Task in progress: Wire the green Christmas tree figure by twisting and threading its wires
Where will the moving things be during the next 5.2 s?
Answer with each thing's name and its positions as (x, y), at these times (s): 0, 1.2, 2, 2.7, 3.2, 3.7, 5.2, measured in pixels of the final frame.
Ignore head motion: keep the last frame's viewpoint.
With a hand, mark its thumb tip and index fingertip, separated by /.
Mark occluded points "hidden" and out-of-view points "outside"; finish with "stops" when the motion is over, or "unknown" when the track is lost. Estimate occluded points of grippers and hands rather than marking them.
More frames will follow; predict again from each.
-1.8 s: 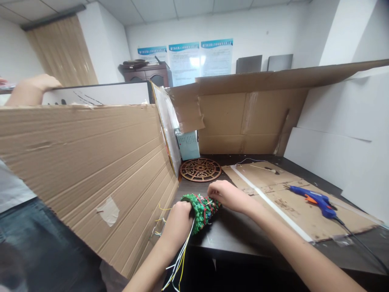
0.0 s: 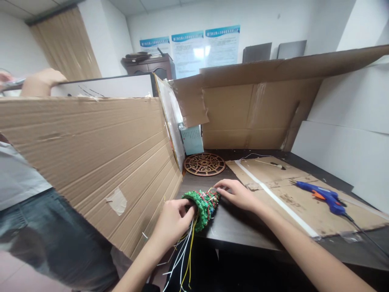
left hand: (193, 207)/(193, 215) (194, 203)/(193, 216) (180, 231)/(171, 248) (195, 229)/(190, 218) (199, 234)/(192, 230) (199, 226)/(187, 234) unknown
right hand: (217, 190)/(214, 190) (210, 198)/(207, 192) (214, 202)/(211, 196) (220, 209)/(212, 193) (215, 193)/(216, 193) (220, 180)/(223, 189) (237, 151)/(239, 151)

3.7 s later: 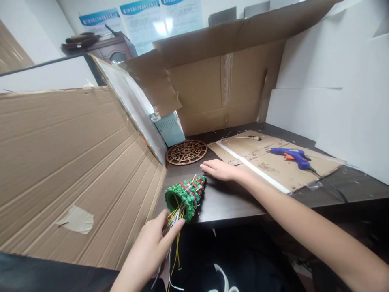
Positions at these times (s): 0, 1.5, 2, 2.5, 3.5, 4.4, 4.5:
green Christmas tree figure with wires: (187, 197) hidden hidden (175, 243) (187, 268) (195, 274) (196, 276)
blue and white wire with small light: (233, 131) (235, 128) (229, 131) (223, 135) (206, 181) (191, 153) (191, 153)
right hand: (200, 167)/(205, 175) (215, 133)/(218, 133) unknown

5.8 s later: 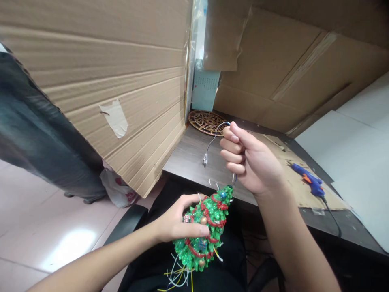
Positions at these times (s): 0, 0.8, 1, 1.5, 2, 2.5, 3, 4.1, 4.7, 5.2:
green Christmas tree figure with wires: (204, 229) (205, 230) (206, 230) (207, 229) (205, 226) (237, 145) (242, 151) (253, 142) stops
blue and white wire with small light: (225, 123) (231, 126) (234, 128) (237, 129) (264, 109) (342, 92) outside outside outside (385, 172)
left hand: (213, 235)/(216, 212) (216, 238)/(218, 214) (216, 236)/(218, 214) (216, 238)/(218, 210) (211, 231)/(208, 199) (231, 158)/(229, 145) (243, 162)/(247, 138) (294, 177)/(303, 180) (305, 183)/(304, 190) (300, 177)/(290, 184)
right hand: (230, 121)/(239, 143) (237, 130)/(239, 156) (244, 130)/(246, 163) (257, 126)/(254, 167) (286, 109)/(274, 143) (336, 88)/(312, 112) (362, 127)/(347, 149) (386, 145)/(373, 178) (383, 148)/(352, 183) (353, 163)/(320, 174)

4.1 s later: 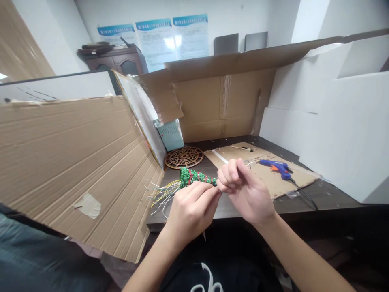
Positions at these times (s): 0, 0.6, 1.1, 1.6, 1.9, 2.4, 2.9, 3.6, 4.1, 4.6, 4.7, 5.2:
green Christmas tree figure with wires: (193, 177) (193, 177) (193, 177) (193, 177) (193, 177) (193, 177) (193, 177) (193, 177) (200, 179) (193, 177) (196, 180) (198, 183)
blue and white wire with small light: (250, 162) (249, 167) (246, 172) (256, 174) (256, 175) (256, 175) (255, 169) (254, 170) (265, 158) (264, 162) (264, 166) (267, 173)
left hand: (218, 193)/(223, 193) (224, 195)/(227, 199) (215, 194)/(216, 200) (214, 189)/(219, 192) (211, 194)/(216, 193) (216, 191)/(218, 201) (209, 189)/(213, 190) (213, 192)/(215, 199) (202, 188)/(199, 175) (202, 181)/(196, 172) (204, 185)/(199, 175) (203, 188)/(196, 177)
right hand: (238, 158)/(237, 181) (236, 161)/(236, 186) (222, 178)/(217, 189) (218, 186)/(216, 186) (216, 186)/(217, 188) (218, 193)/(215, 192) (215, 184)/(215, 186) (216, 188)/(215, 189) (227, 167)/(228, 171) (226, 169)/(226, 169) (224, 171)/(224, 171) (225, 179)/(223, 178)

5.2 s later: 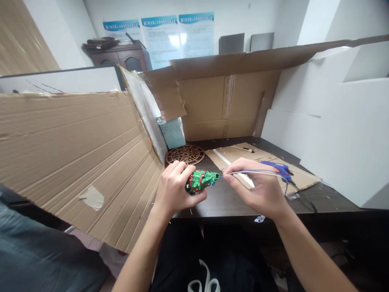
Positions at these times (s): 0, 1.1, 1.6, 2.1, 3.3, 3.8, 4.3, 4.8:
green Christmas tree figure with wires: (199, 181) (202, 181) (204, 182) (204, 182) (203, 182) (203, 184) (201, 184) (202, 189)
blue and white wire with small light: (269, 173) (263, 181) (262, 176) (263, 170) (263, 170) (271, 185) (284, 195) (311, 240)
left hand: (204, 185)/(198, 175) (207, 187)/(200, 181) (209, 190)/(202, 183) (209, 190)/(202, 184) (209, 189)/(202, 182) (211, 188)/(202, 179) (210, 188)/(202, 176) (212, 197)/(205, 174)
right hand: (226, 177)/(225, 176) (224, 173)/(225, 173) (223, 172)/(223, 173) (225, 170)/(224, 170) (223, 173)/(220, 173) (227, 179)/(223, 177) (228, 183)/(223, 180) (238, 196)/(235, 199)

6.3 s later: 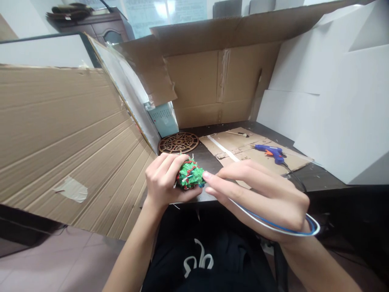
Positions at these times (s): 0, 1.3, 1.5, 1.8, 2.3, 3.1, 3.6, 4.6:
green Christmas tree figure with wires: (189, 175) (196, 164) (195, 167) (163, 169) stops
blue and white wire with small light: (292, 233) (243, 144) (243, 151) (237, 160) (221, 209) (183, 182) (169, 235) (177, 199)
left hand: (206, 184)/(193, 160) (201, 173)/(194, 161) (202, 177)/(194, 164) (202, 171)/(199, 159) (190, 177)/(193, 181) (184, 172)/(181, 182) (190, 175)/(189, 187) (193, 187)/(196, 194)
right hand: (217, 187)/(207, 183) (217, 142)/(208, 142) (217, 142)/(208, 140) (212, 150)/(205, 146) (192, 184)/(185, 170) (192, 191)/(187, 184) (193, 184)/(190, 180) (198, 186)/(197, 186)

